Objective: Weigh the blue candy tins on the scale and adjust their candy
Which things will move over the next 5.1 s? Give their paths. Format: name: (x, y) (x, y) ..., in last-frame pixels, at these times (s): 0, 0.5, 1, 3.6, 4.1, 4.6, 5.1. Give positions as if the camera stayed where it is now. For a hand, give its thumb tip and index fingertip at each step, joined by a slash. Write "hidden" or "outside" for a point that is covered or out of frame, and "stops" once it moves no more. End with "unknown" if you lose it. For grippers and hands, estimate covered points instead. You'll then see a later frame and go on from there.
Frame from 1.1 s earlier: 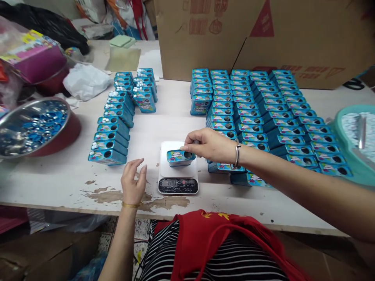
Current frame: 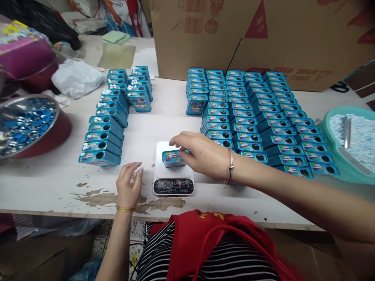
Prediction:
blue candy tin: (174, 158) (174, 158) (174, 158) (174, 158) (174, 158) (174, 158) (177, 142)
left hand: (142, 169)/(143, 163) (143, 167)/(144, 163) (138, 169)/(140, 166) (138, 185)/(135, 178) (137, 186)/(135, 179) (138, 185)/(136, 179) (179, 148)/(178, 136)
right hand: (184, 150)/(170, 147) (203, 153)/(201, 155) (196, 159)/(196, 158) (279, 121)/(277, 132) (196, 151)/(190, 150) (206, 189)/(210, 196) (207, 185)/(208, 192)

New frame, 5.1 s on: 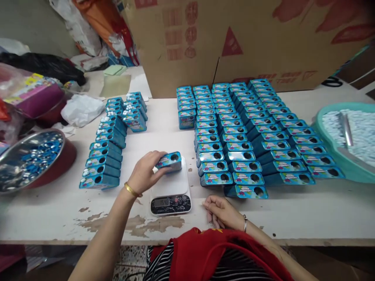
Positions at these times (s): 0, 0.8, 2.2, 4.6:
blue candy tin: (135, 122) (129, 121) (165, 170) (165, 170)
left hand: (169, 169)/(168, 156) (136, 127)/(135, 121) (138, 188)/(137, 179) (145, 185)/(146, 180)
right hand: (203, 203)/(207, 209) (199, 200)/(204, 211) (198, 205)/(203, 210) (319, 118)/(316, 122)

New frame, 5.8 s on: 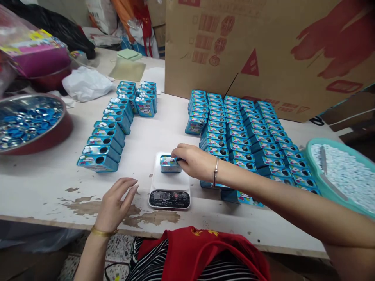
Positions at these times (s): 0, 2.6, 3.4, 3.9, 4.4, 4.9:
left hand: (136, 189)/(139, 183) (144, 186)/(145, 182) (139, 191)/(140, 187) stops
right hand: (181, 160)/(172, 160) (275, 134)/(270, 140) (184, 156)/(184, 159) (195, 161)/(194, 158) (183, 160)/(178, 158) (183, 155)/(176, 154)

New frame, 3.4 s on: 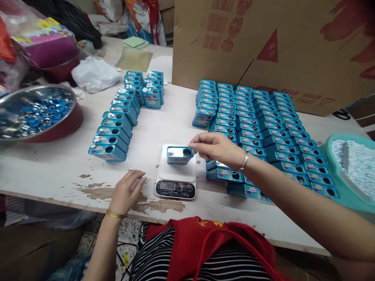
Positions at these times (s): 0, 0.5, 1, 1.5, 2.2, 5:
left hand: (145, 179)/(146, 176) (145, 179)/(146, 176) (144, 179)/(146, 176) (145, 178)/(146, 176) (145, 178)/(147, 177) (178, 157)/(173, 145)
right hand: (190, 146)/(191, 150) (202, 151)/(200, 149) (190, 150)/(184, 149) (190, 146)/(183, 144) (201, 149)/(202, 147) (339, 145)/(337, 149)

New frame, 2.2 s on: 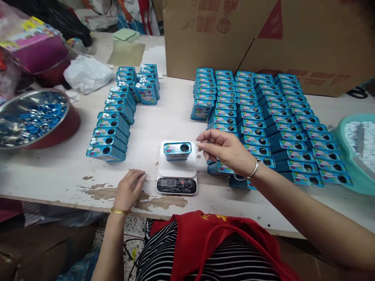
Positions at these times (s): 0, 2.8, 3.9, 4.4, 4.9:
left hand: (145, 177)/(146, 175) (173, 154)/(167, 142) (139, 184)/(135, 176) stops
right hand: (197, 144)/(198, 142) (353, 129)/(349, 134) (186, 151)/(182, 145) (182, 147)/(176, 149) (185, 148)/(177, 147)

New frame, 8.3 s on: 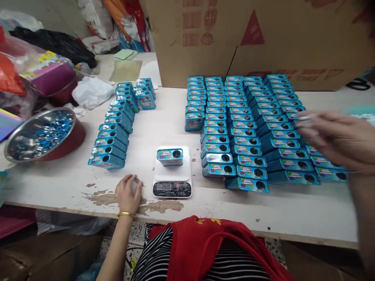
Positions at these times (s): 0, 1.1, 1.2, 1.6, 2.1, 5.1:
left hand: (140, 182)/(137, 176) (141, 183)/(137, 176) (141, 183)/(137, 176) (141, 183)/(137, 176) (152, 174)/(143, 158) (141, 188)/(139, 181)

